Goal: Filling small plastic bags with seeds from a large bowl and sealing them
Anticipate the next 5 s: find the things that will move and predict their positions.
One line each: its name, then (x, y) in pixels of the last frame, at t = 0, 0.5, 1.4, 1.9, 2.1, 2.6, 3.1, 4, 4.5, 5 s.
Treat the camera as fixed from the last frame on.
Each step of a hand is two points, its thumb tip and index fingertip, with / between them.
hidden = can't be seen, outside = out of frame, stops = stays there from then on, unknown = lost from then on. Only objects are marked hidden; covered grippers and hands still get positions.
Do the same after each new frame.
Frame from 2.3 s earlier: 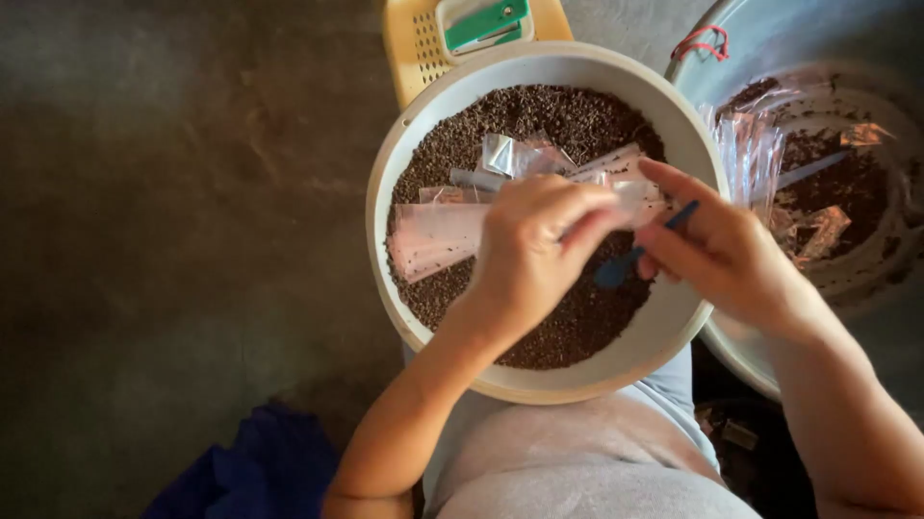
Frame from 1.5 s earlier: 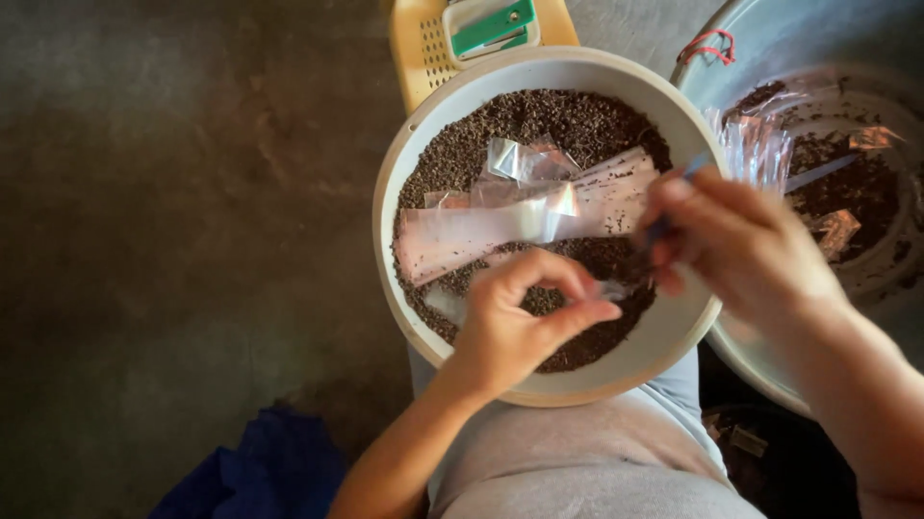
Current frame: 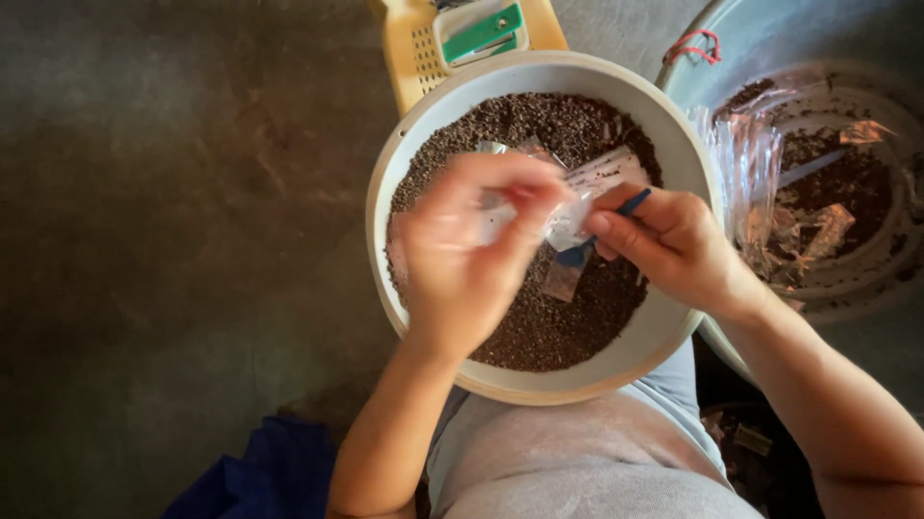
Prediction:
small blue plastic spoon: (603, 228) (620, 210) (808, 163) (735, 177) (713, 181) (669, 189) (692, 208) (703, 239) (557, 282) (610, 232)
narrow clear plastic bag: (566, 238) (635, 278) (628, 243) (708, 172) (578, 227) (597, 182) (613, 223) (644, 206) (635, 256) (585, 248)
left hand: (566, 205)/(551, 177) (622, 294)/(621, 282) (633, 252)/(609, 215) (600, 259)/(611, 277) (533, 177)/(543, 169) (565, 196)/(594, 202) (626, 249)/(618, 200) (650, 207)/(648, 202) (637, 296)/(621, 298) (588, 240)/(541, 154)
right hand: (602, 227)/(589, 231) (609, 259)/(588, 232) (759, 170)/(706, 162) (794, 110)/(804, 121) (770, 287)/(704, 283) (617, 191)/(641, 171) (639, 214)/(648, 154) (719, 221)/(706, 176) (608, 260)/(626, 280) (602, 247)/(590, 244)

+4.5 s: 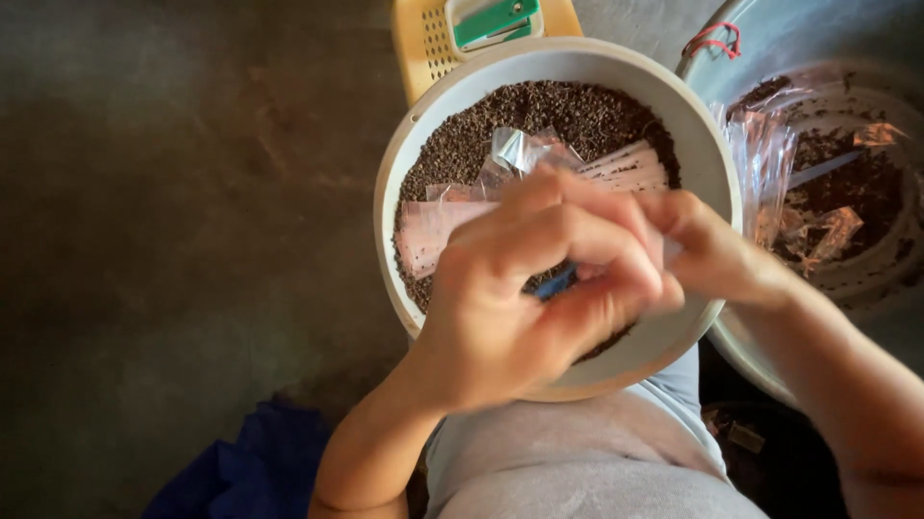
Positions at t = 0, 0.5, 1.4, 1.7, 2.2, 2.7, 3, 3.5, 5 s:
small blue plastic spoon: (566, 278) (619, 229) (603, 228) (599, 227) (822, 180) (690, 298) (643, 341) (613, 235) hidden
bundle of empty plastic bags: (498, 216) (498, 216) (498, 216) (498, 216) (498, 216) (498, 216) (498, 216) (498, 216) (530, 202)
narrow clear plastic bag: (661, 252) (596, 244) (692, 303) (576, 293) (642, 250) (719, 167) (558, 245) (573, 230) (747, 153)
left hand: (660, 293)/(647, 295) (602, 236)/(557, 147) (688, 333)/(665, 313) (634, 322)/(554, 282) (654, 269)/(630, 220) (618, 265)/(631, 266) (540, 185)/(548, 150) (566, 203)/(573, 200) (563, 196)/(572, 165)
right hand: (618, 257)/(637, 278) (612, 244)/(599, 241) (627, 243)/(605, 230) (584, 252)/(581, 256) (782, 180)/(723, 207) (789, 107)/(785, 150) (632, 337)/(583, 312) (578, 243)/(578, 242) (737, 224)/(746, 203)

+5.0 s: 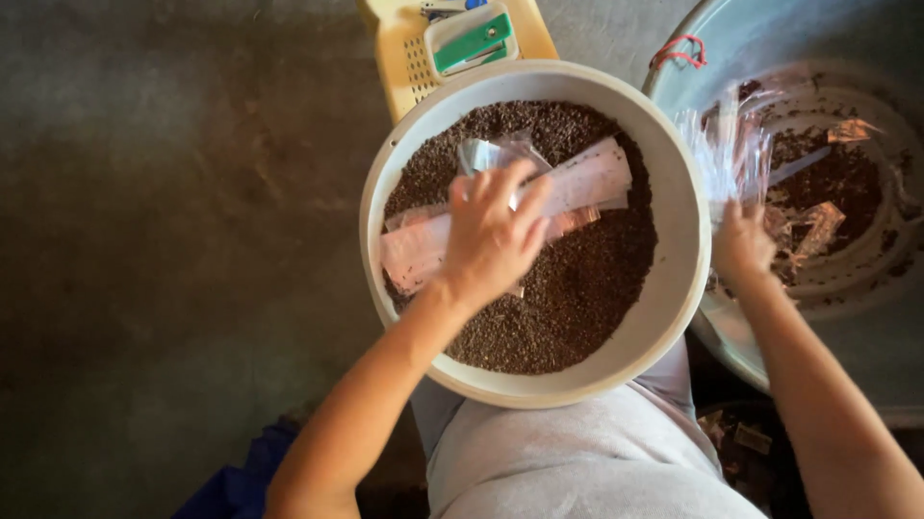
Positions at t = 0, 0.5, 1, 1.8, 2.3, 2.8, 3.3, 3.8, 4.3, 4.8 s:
small blue plastic spoon: hidden hidden (816, 193) (624, 209) (601, 223) (621, 198) (617, 227) (613, 253) (790, 218) (700, 200)
narrow clear plastic bag: hidden hidden hidden (579, 185) (565, 192) (554, 261) (581, 329) (527, 302) (591, 268) (691, 184)
left hand: (544, 206)/(549, 175) (626, 238)/(633, 185) (595, 210)/(609, 206) (602, 237)/(559, 155) (581, 186)/(577, 168) (601, 289)/(564, 272) (599, 376)/(541, 363) (583, 327)/(531, 307) (614, 282)/(597, 248) (615, 263)/(617, 269)
right hand: (724, 222)/(732, 201) (728, 231)/(771, 183) (803, 164)/(781, 166) (584, 213)/(588, 221) (582, 221)/(584, 233) (599, 223)/(581, 196) (601, 267)/(578, 261) (624, 236)/(604, 255) (739, 223)/(711, 228) (776, 150)/(777, 170)

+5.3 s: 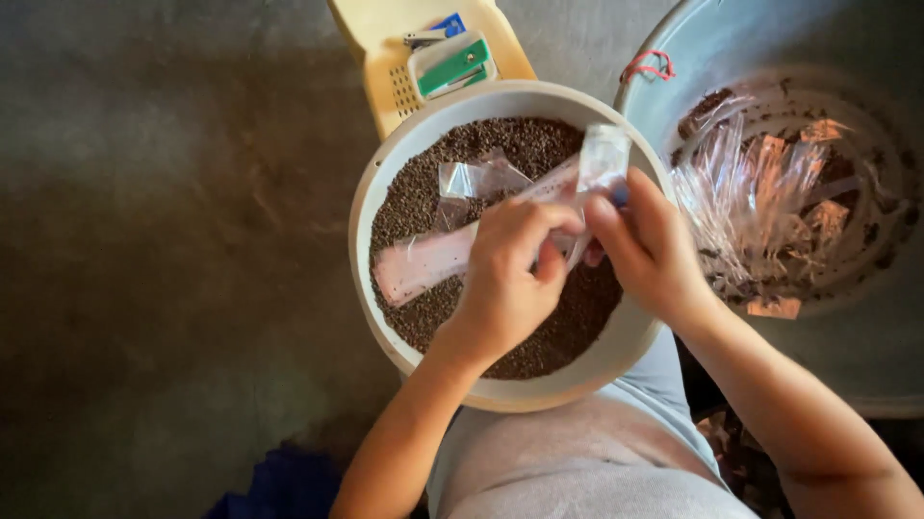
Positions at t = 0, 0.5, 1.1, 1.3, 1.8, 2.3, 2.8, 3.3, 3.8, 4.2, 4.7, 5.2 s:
small blue plastic spoon: (618, 196) hidden hidden hidden (620, 236) (557, 257) (730, 174) (795, 129) (583, 208) (624, 208) (617, 292) hidden
narrow clear plastic bag: (595, 180) (553, 249) (594, 181) (717, 180) hidden hidden hidden hidden hidden hidden hidden hidden
narrow clear plastic bag: hidden hidden hidden hidden (575, 225) (468, 322) (547, 268) (678, 154) (564, 201) (577, 234) (487, 208) hidden
left hand: (552, 236)/(580, 227) (544, 227)/(540, 221) (531, 139)/(540, 131) (614, 240)/(615, 231) (586, 234)/(587, 220) (510, 341)/(447, 322) (589, 268)/(567, 240) (548, 265)/(566, 284) (537, 247)/(570, 246) (566, 258)/(563, 239) (364, 135)/(374, 134) (601, 242)/(607, 236)
right hand: (597, 201)/(602, 211) (582, 249)/(580, 264) (680, 236)/(680, 235) (752, 237)/(752, 231) (615, 239)/(598, 189) (544, 278)/(547, 294) (730, 158)/(701, 170) (748, 123)/(762, 126) (578, 207)/(560, 208) (585, 222)/(589, 221) (591, 290)/(580, 285) (770, 201)/(760, 206)

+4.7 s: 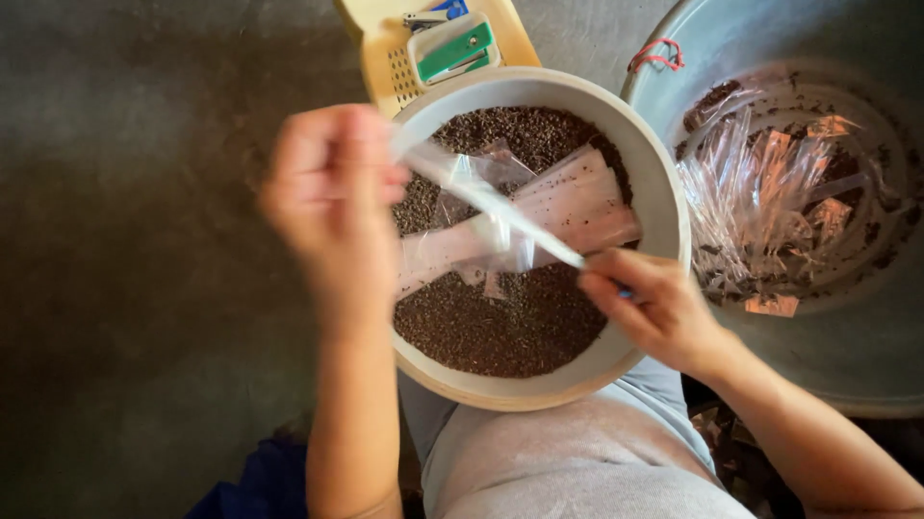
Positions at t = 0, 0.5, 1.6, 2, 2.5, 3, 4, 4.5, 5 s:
small blue plastic spoon: (621, 290) hidden (590, 233) (738, 168) (825, 134) (598, 186) (758, 184) (825, 183) (552, 238)
narrow clear plastic bag: hidden hidden (532, 306) (549, 250) (701, 162) (580, 171) (546, 185) hidden hidden
left hand: (364, 124)/(374, 122) (605, 238)/(612, 232) (566, 323)/(533, 309) (603, 247)/(572, 217) (563, 253)/(573, 263) (550, 231)/(579, 235) (472, 145)/(451, 130) (603, 229)/(610, 204) (577, 323)/(526, 289)
right hand: (594, 287)/(582, 282) (777, 198)/(766, 203) (597, 215)/(585, 235) (693, 180)/(673, 175) (760, 134)/(767, 131) (582, 190)/(579, 199) (658, 257)/(647, 250) (826, 157)/(781, 177) (537, 263)/(524, 260)

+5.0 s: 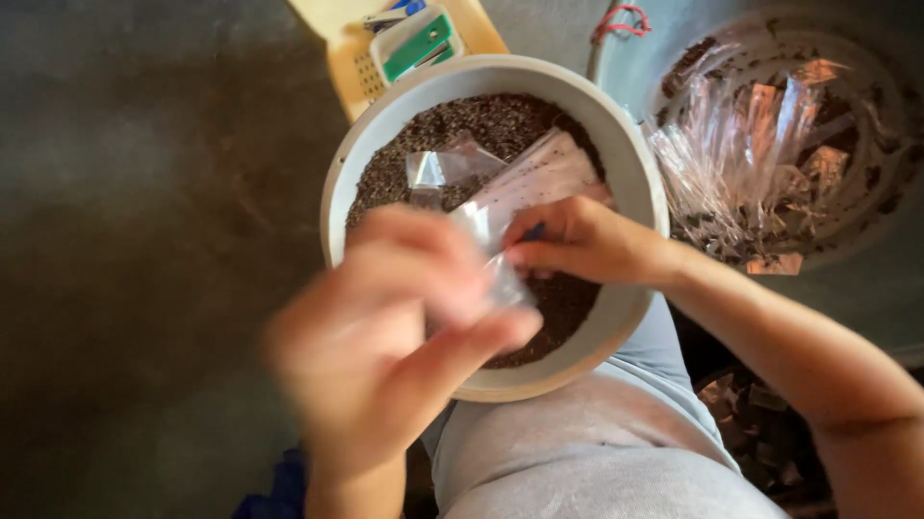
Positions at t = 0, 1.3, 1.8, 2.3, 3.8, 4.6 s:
small blue plastic spoon: (531, 234) (721, 148) (563, 205) (571, 214) (758, 148) (544, 253)
narrow clear plastic bag: (498, 277) (611, 195) (535, 195) (528, 254) hidden hidden
left hand: (526, 337)/(465, 309) (523, 294)/(541, 296) (503, 270)/(528, 259) (519, 286)/(504, 265) (560, 244)/(569, 229) (435, 396)/(378, 387)
right hand: (518, 261)/(505, 259) (681, 141)/(684, 155) (549, 211)/(547, 218) (534, 238)/(536, 229) (742, 131)/(729, 126) (544, 268)/(541, 276)

